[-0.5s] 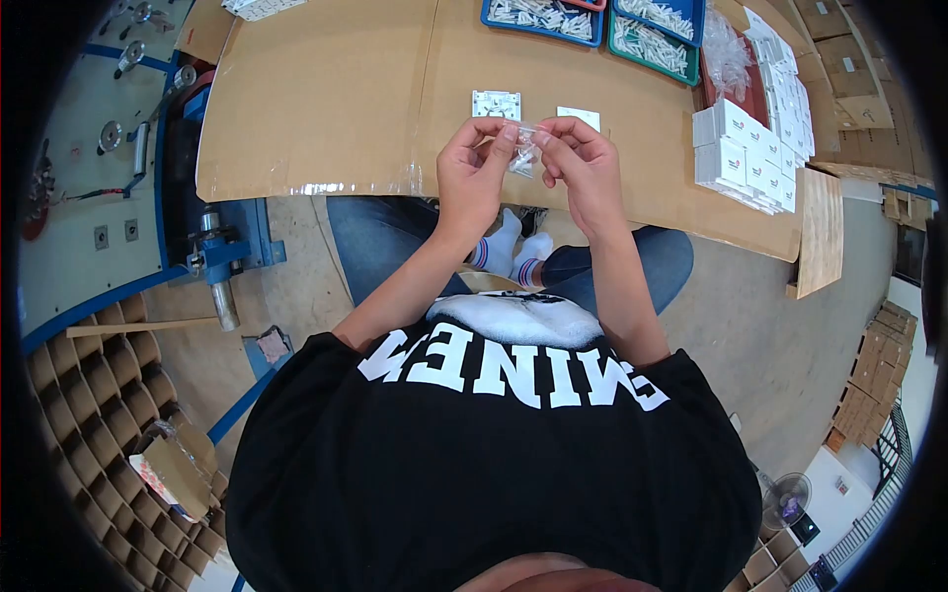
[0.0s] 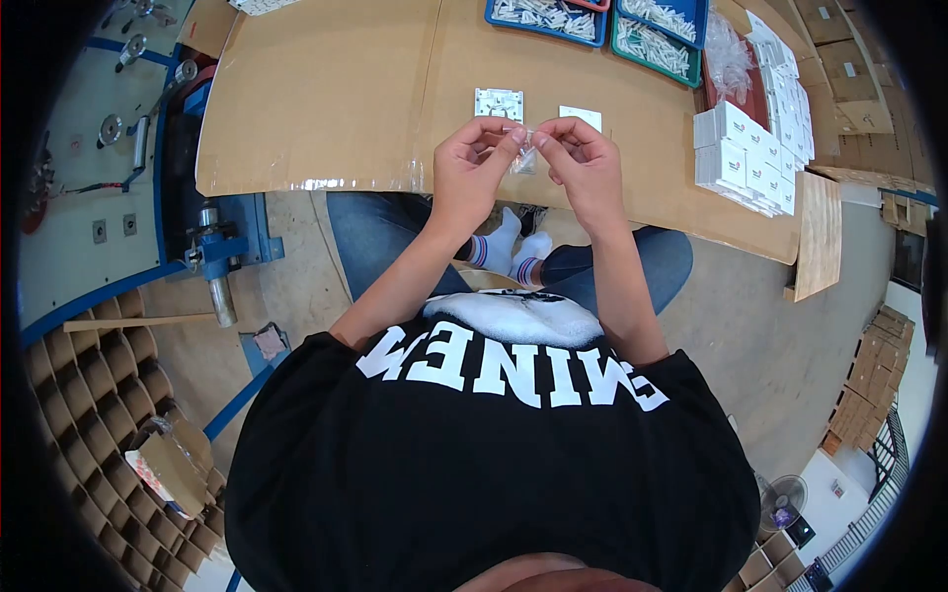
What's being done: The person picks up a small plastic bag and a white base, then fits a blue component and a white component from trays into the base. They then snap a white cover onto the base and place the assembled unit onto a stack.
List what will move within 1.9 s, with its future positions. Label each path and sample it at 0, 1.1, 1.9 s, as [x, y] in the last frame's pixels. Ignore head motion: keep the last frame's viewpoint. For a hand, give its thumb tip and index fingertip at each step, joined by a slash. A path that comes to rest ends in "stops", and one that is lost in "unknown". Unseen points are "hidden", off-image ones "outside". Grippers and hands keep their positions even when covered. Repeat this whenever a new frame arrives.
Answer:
right hand: [539, 138]/[536, 133] [551, 159]/[550, 148] [548, 150]/[542, 125]

